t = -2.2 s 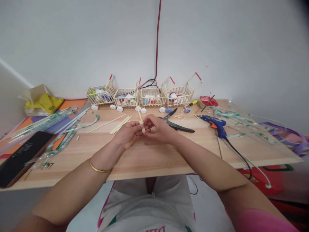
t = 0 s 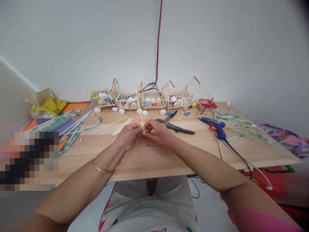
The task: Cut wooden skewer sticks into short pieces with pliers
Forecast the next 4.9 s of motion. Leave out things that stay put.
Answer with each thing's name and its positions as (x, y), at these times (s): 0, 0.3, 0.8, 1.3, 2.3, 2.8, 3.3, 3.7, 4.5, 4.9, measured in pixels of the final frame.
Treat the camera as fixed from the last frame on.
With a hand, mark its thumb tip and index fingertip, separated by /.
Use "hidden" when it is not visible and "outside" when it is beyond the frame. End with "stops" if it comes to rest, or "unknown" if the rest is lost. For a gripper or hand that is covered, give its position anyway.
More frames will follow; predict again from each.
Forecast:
long wooden skewer: (141, 115) (141, 115) (141, 115) (141, 115) (141, 114) (135, 108) (146, 113) (150, 118) (147, 125) hidden
small bunch of short stick pieces: (143, 130) (143, 129) (144, 130) (143, 129) (143, 126) (139, 120) (145, 126) (147, 127) (146, 132) (144, 134)
left hand: (147, 128)/(144, 129) (147, 128)/(143, 130) (147, 128)/(143, 130) (147, 127)/(144, 129) (145, 125)/(143, 125) (142, 121)/(140, 121) (148, 127)/(148, 127) (148, 129)/(148, 131) (145, 136)/(145, 139) (145, 137)/(145, 139)
right hand: (146, 134)/(145, 129) (146, 134)/(145, 129) (146, 134)/(145, 129) (145, 133)/(145, 128) (143, 132)/(145, 126) (136, 153)/(136, 152) (145, 128)/(146, 124) (147, 129)/(150, 129) (147, 134)/(148, 135) (145, 135)/(149, 137)

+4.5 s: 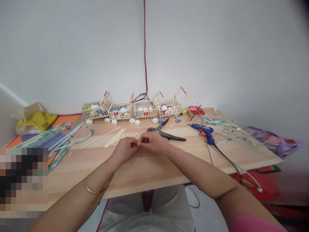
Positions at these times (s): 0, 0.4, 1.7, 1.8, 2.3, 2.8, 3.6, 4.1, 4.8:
black cutting pliers: (163, 133) (163, 133) (163, 133) (163, 133) (162, 133) (161, 132) (147, 137) (147, 139) (150, 141)
long wooden skewer: (140, 135) hidden (144, 125) (144, 126) (139, 125) (135, 121) (142, 123) (146, 128) (146, 130)
small bunch of short stick pieces: (139, 142) (137, 144) (140, 138) (140, 138) (136, 135) (132, 132) (133, 133) (135, 136) (138, 140)
left hand: (138, 146)/(138, 149) (137, 147)/(138, 150) (143, 140)/(144, 142) (142, 140)/(143, 142) (140, 136)/(141, 138) (136, 133)/(137, 134) (133, 136)/(138, 135) (133, 138)/(136, 141) (138, 140)/(139, 146)
right hand: (139, 145)/(141, 145) (138, 146)/(141, 148) (138, 137)/(141, 138) (140, 139)/(141, 136) (172, 142)/(161, 122) (170, 141)/(164, 126) (155, 147)/(147, 134) (156, 149)/(150, 138) (154, 149)/(156, 147)

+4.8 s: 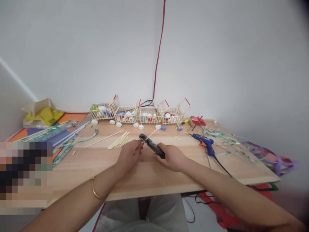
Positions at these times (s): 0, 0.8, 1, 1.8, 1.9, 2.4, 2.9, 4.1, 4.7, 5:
black cutting pliers: (153, 146) (157, 145) (164, 142) (172, 138) stops
long wooden skewer: (150, 135) (137, 131) stops
small bunch of short stick pieces: (142, 144) (143, 145) (144, 148) (140, 136) (140, 136) hidden hidden (144, 134) (150, 141) (150, 142)
left hand: (142, 144)/(143, 150) (145, 145)/(144, 152) (147, 145)/(147, 147) (143, 140)/(145, 138) (143, 140)/(144, 138) (155, 149)/(162, 151) (157, 161)/(167, 158) (147, 137)/(148, 136) (153, 145)/(156, 147) (133, 131)/(133, 135)
right hand: (157, 155)/(158, 152) (160, 157)/(165, 151) (166, 155)/(169, 139) (176, 121)/(151, 125) (176, 121)/(151, 125) (174, 123)/(150, 128) (172, 124)/(148, 128) (153, 144)/(156, 147) (152, 141)/(152, 142) (151, 139)/(151, 139)

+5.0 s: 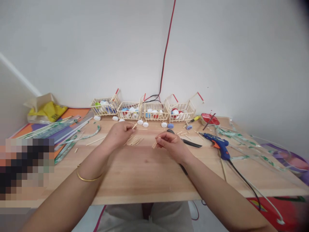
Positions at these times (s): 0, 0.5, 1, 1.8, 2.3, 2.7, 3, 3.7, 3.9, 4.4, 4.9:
left hand: (136, 130)/(136, 134) (140, 136)/(140, 138) (150, 135)/(150, 137) (158, 143)/(156, 148) (159, 145)/(157, 147) (160, 146)/(159, 149) (160, 145)/(158, 150) (159, 145)/(158, 149) (158, 144)/(159, 147) (131, 130)/(130, 134) unknown
right hand: (157, 140)/(157, 140) (155, 141)/(155, 143) (156, 140)/(156, 142) (156, 141)/(157, 141) (151, 153)/(152, 134) (152, 154)/(153, 137) (151, 154)/(152, 138) (152, 151)/(155, 138) (153, 150)/(156, 137) (154, 151)/(156, 137) (155, 151)/(158, 137)

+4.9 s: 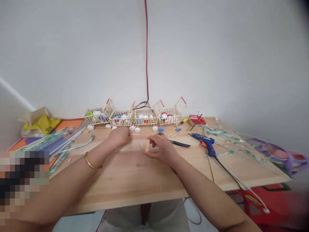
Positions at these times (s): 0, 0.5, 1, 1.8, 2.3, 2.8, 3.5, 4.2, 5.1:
small bunch of short stick pieces: (147, 146) (147, 145) (147, 145) (144, 143) (147, 147) (147, 144) (148, 148) (150, 157) (148, 155)
right hand: (145, 153)/(147, 140) (146, 152)/(147, 140) (145, 153)/(146, 140) (144, 157)/(145, 140) (148, 149)/(146, 147) (150, 144)/(150, 143) (150, 143)/(150, 145) (148, 153)/(148, 153) (147, 155)/(149, 149)

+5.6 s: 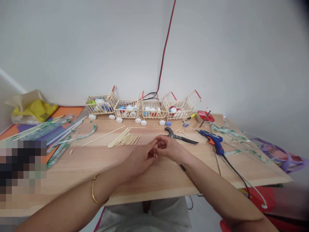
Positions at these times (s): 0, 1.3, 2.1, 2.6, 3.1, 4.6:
small bunch of short stick pieces: (156, 151) (142, 141) hidden hidden hidden hidden
pile of cut wooden sticks: (125, 139) (130, 139) (127, 139) (123, 139) (124, 137) (132, 139)
left hand: (154, 158)/(162, 142) (122, 137)/(127, 128) (122, 146)/(128, 133) (119, 143)/(124, 140) (121, 138)/(127, 134) (135, 147)/(140, 136)
right hand: (153, 152)/(153, 145) (139, 150)/(143, 138) (131, 151)/(136, 137) (119, 148)/(127, 136) (126, 144)/(128, 132) (139, 143)/(138, 141)

